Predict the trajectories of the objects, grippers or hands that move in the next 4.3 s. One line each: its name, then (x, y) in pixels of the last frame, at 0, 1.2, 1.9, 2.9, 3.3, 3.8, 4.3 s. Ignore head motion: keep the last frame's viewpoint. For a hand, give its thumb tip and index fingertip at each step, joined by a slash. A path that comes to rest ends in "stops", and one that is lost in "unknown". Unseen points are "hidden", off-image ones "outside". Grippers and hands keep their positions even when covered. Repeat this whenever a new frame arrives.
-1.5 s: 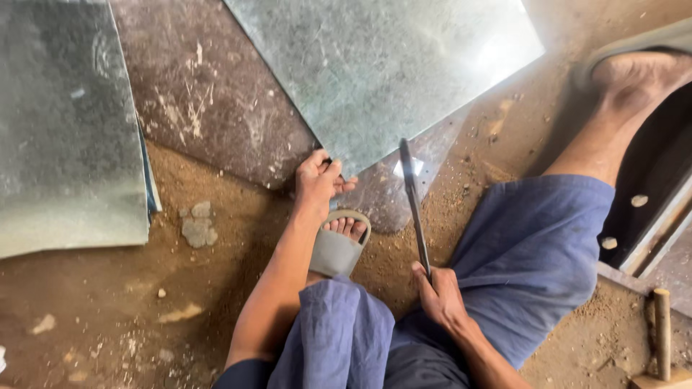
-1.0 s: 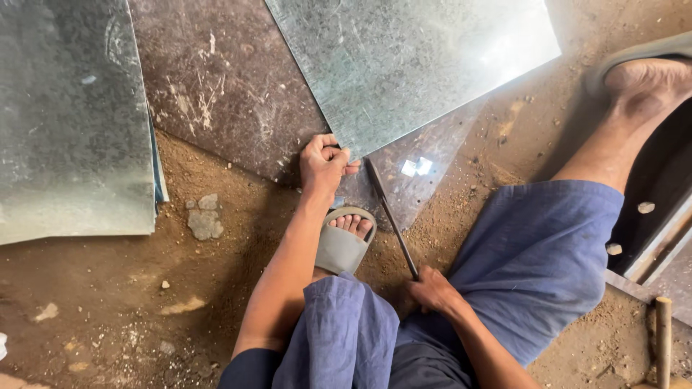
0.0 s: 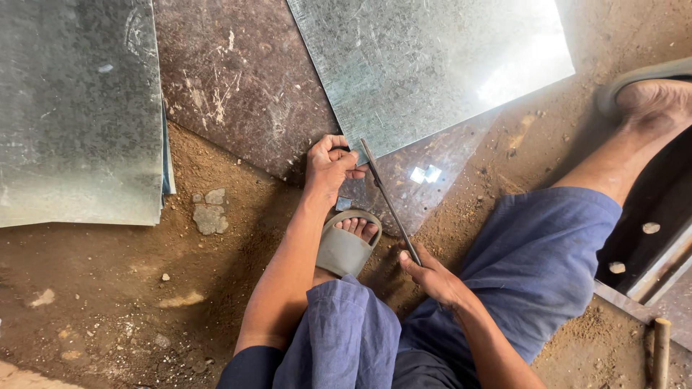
long black metal shears: (389, 203) (400, 206) (461, 231) (529, 233) (548, 233) (574, 225) (580, 265)
galvanized sheet with notched corners: (424, 54) (447, 34) outside outside (433, 8) (443, 12) outside
left hand: (355, 152)/(349, 143) (369, 158)/(360, 141) (345, 58)/(356, 81) (539, 151)/(539, 152) (554, 151)/(552, 157) (569, 154)/(567, 160) (572, 141)/(568, 149)
right hand: (402, 256)/(401, 248) (413, 260)/(424, 282) (470, 306)/(456, 316) (505, 309)/(492, 294) (529, 309)/(508, 298) (554, 303)/(532, 294) (578, 349)/(536, 318)

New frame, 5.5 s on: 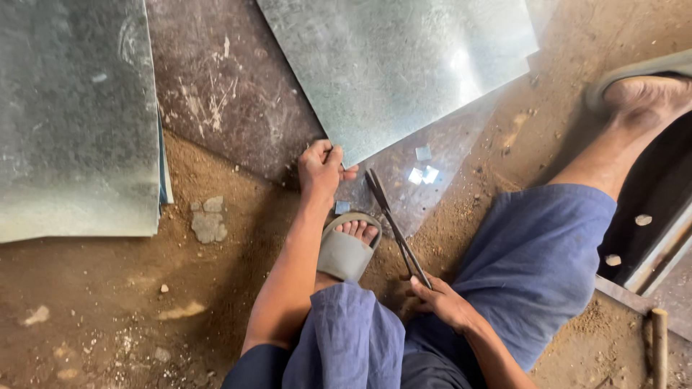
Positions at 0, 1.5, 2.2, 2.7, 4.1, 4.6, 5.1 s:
long black metal shears: (395, 228) (387, 226) (409, 221) (396, 214) (409, 228) (394, 223) (376, 231)
galvanized sheet with notched corners: (391, 56) (371, 63) (268, 87) (261, 84) (259, 76) (282, 47) (295, 58)
left hand: (339, 147)/(342, 150) (313, 112)/(310, 104) (361, 162)/(370, 163) (356, 166)/(366, 160) (366, 132)/(383, 133) (263, 162)/(255, 150) (288, 176)/(282, 170)
right hand: (413, 278)/(404, 275) (398, 273)/(395, 278) (396, 275)/(384, 273) (393, 266)/(390, 268) (405, 269)/(387, 265) (397, 276)/(388, 268) (395, 280)/(391, 270)

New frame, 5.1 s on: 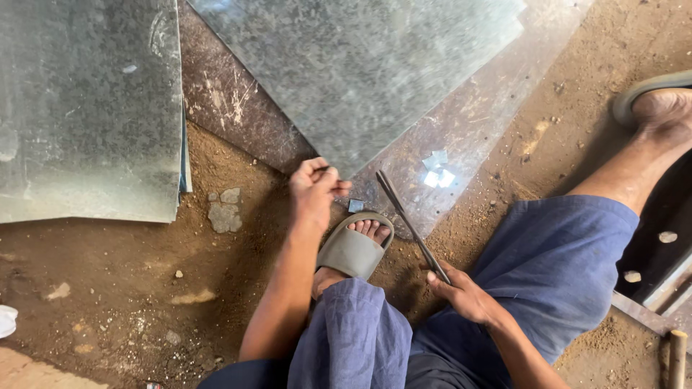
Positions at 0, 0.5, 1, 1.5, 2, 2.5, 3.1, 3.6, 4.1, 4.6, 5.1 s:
long black metal shears: (411, 227) (391, 206) (399, 207) (393, 199) (409, 212) (425, 211) (439, 222) (432, 210) (434, 208) (433, 201) (458, 229)
galvanized sheet with notched corners: (351, 54) (353, 60) (369, 63) (371, 67) (376, 65) (357, 62) (326, 81) (324, 81) (327, 82) (324, 84) (335, 75)
left hand: (333, 167)/(328, 162) (347, 171)/(336, 165) (355, 171)/(345, 164) (358, 173)/(346, 166) (364, 171)/(345, 153) (313, 101)/(317, 109) (399, 154)/(401, 153) (403, 156)/(410, 155) (404, 156)/(409, 160) (404, 157)/(410, 158) (428, 138)/(433, 144)
right hand: (429, 276)/(423, 267) (414, 249)/(415, 245) (423, 243)/(438, 260) (417, 237)/(423, 243) (431, 250)/(425, 251) (432, 256)/(421, 260) (428, 271)/(416, 265) (422, 257)/(419, 252) (424, 252)/(429, 269) (423, 241)/(431, 250) (450, 272)/(431, 265)

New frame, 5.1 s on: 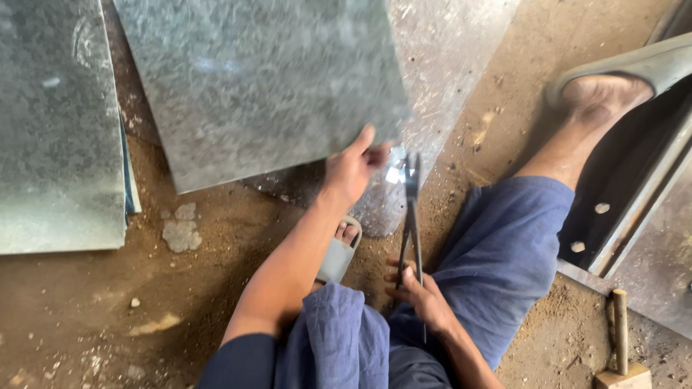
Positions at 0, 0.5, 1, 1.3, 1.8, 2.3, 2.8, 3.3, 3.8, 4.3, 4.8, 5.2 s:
long black metal shears: (412, 221) (395, 217) (385, 223) (385, 220) (367, 212) (368, 209) (369, 210) (388, 213) (402, 214) stops
galvanized sheet with notched corners: (265, 70) (296, 37) (319, 42) (332, 49) (331, 44) (336, 40) (338, 40) (327, 39) (258, 50) (263, 69) stops
left hand: (370, 131)/(376, 138) (276, 149)/(267, 135) (307, 148)/(303, 147) (309, 151)/(306, 154) (309, 159)/(308, 157) (311, 159)/(309, 158) (313, 159)/(311, 157) (281, 103)/(286, 115) (338, 147)/(344, 150) (360, 151)/(369, 153) stops
right hand: (408, 267)/(390, 262) (405, 267)/(396, 261) (404, 277)/(413, 288) (411, 272)/(405, 270) (396, 258)/(394, 250) (395, 252)/(409, 266) (397, 254)/(400, 253) (406, 266)/(406, 276) (404, 276)/(391, 279) (401, 271)/(394, 267) (404, 264)/(400, 272) (401, 259)/(408, 282)

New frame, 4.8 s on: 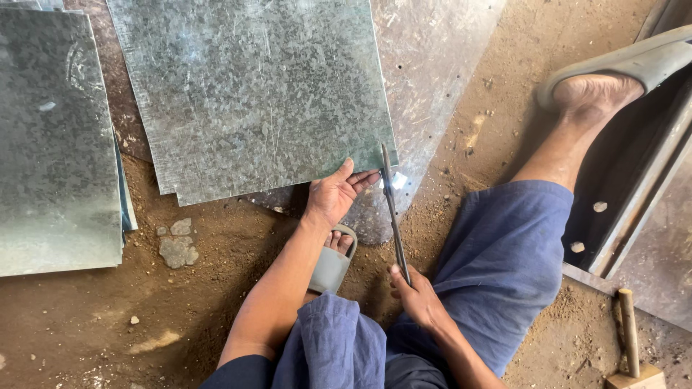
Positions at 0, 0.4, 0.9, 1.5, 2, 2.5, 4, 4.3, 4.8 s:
long black metal shears: (394, 216) (394, 215) (394, 201) (415, 215) (411, 224) (416, 219) (363, 209) (359, 204) (355, 202)
galvanized sheet with notched corners: (251, 82) (250, 83) (253, 81) (256, 81) (257, 82) (265, 31) outside stops
galvanized sheet with white smudge: (50, 140) (50, 140) (50, 140) (50, 140) (50, 140) (50, 140) outside outside outside
left hand: (349, 161)/(360, 160) (350, 160)/(359, 161) (351, 161)/(357, 165) (348, 160)/(360, 159) (348, 157)/(358, 160) (337, 127)/(337, 129) (76, 256)/(53, 266) (55, 255)/(34, 271) outside/(10, 232)
right hand: (394, 268)/(392, 276) (392, 263)/(400, 285) (396, 256)/(408, 255) (415, 275)/(407, 269) (413, 284)/(404, 278) (411, 270)/(395, 272) (380, 254)/(388, 272) (380, 252)/(386, 267) (365, 245)/(374, 255)

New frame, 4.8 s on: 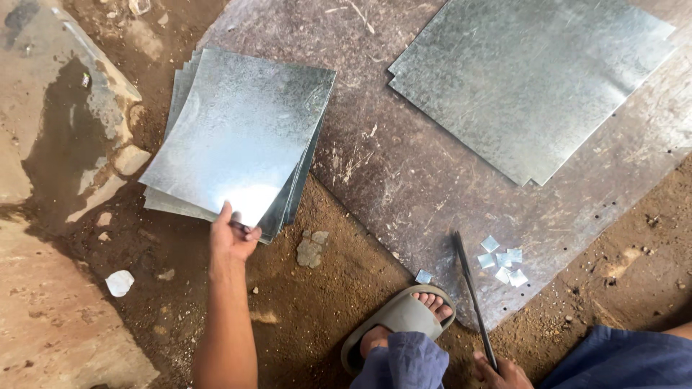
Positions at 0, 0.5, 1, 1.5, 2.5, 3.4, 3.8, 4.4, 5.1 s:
long black metal shears: (474, 299) (469, 299) (488, 310) (473, 291) (470, 289) (462, 310) (450, 294) (446, 291) (442, 281)
galvanized sheet with white smudge: (240, 135) (330, 95) (412, 142) (412, 150) (409, 150) (464, 157) (467, 166) (465, 166) (460, 161)
left hand: (227, 203)/(237, 213) (359, 183)/(362, 174) (461, 227)/(467, 225) (460, 230)/(464, 226) (456, 227)/(459, 227) (413, 230)/(413, 229) (419, 235)/(417, 235) (417, 235)/(415, 234) (423, 245)/(416, 232)
right hand: (472, 349)/(476, 365) (474, 351)/(471, 361) (464, 364)/(455, 357) (453, 341)/(445, 336) (452, 342)/(442, 343) (472, 363)/(465, 354) (466, 341)/(463, 339) (459, 337)/(471, 359) (452, 327)/(460, 340)

